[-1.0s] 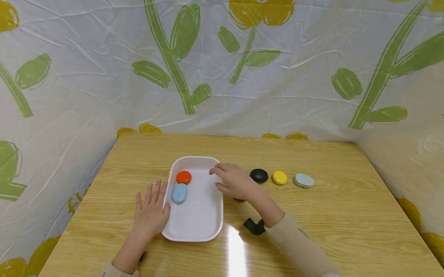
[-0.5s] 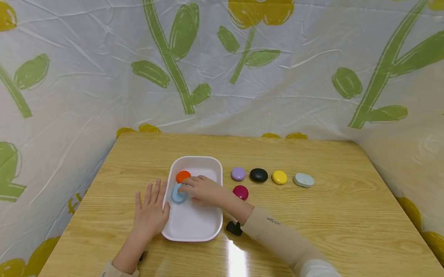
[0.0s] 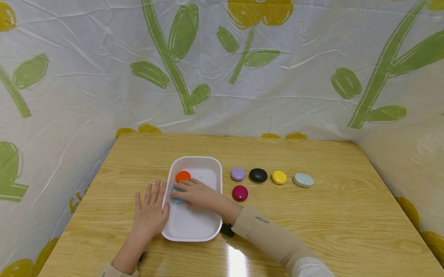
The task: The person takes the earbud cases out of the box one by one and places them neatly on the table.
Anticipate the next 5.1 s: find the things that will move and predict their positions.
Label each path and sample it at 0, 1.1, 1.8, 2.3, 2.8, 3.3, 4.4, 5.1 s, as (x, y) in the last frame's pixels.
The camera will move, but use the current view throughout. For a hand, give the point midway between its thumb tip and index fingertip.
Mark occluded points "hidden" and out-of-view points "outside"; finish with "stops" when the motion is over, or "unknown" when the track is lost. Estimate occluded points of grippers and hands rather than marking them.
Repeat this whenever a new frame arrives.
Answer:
light blue oval earbud case: (178, 195) (202, 186) (254, 188) (261, 193) stops
right hand: (186, 200) (205, 190) (256, 187) (261, 193) (260, 193) (222, 176) (189, 183) (189, 187)

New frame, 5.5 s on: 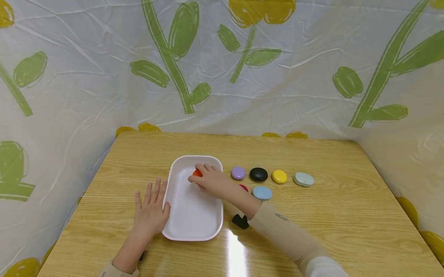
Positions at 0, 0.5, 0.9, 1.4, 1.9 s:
orange round earbud case: (198, 175) (243, 173) (274, 182) (283, 191) (284, 193)
right hand: (202, 182) (245, 181) (273, 188) (284, 196) (284, 197)

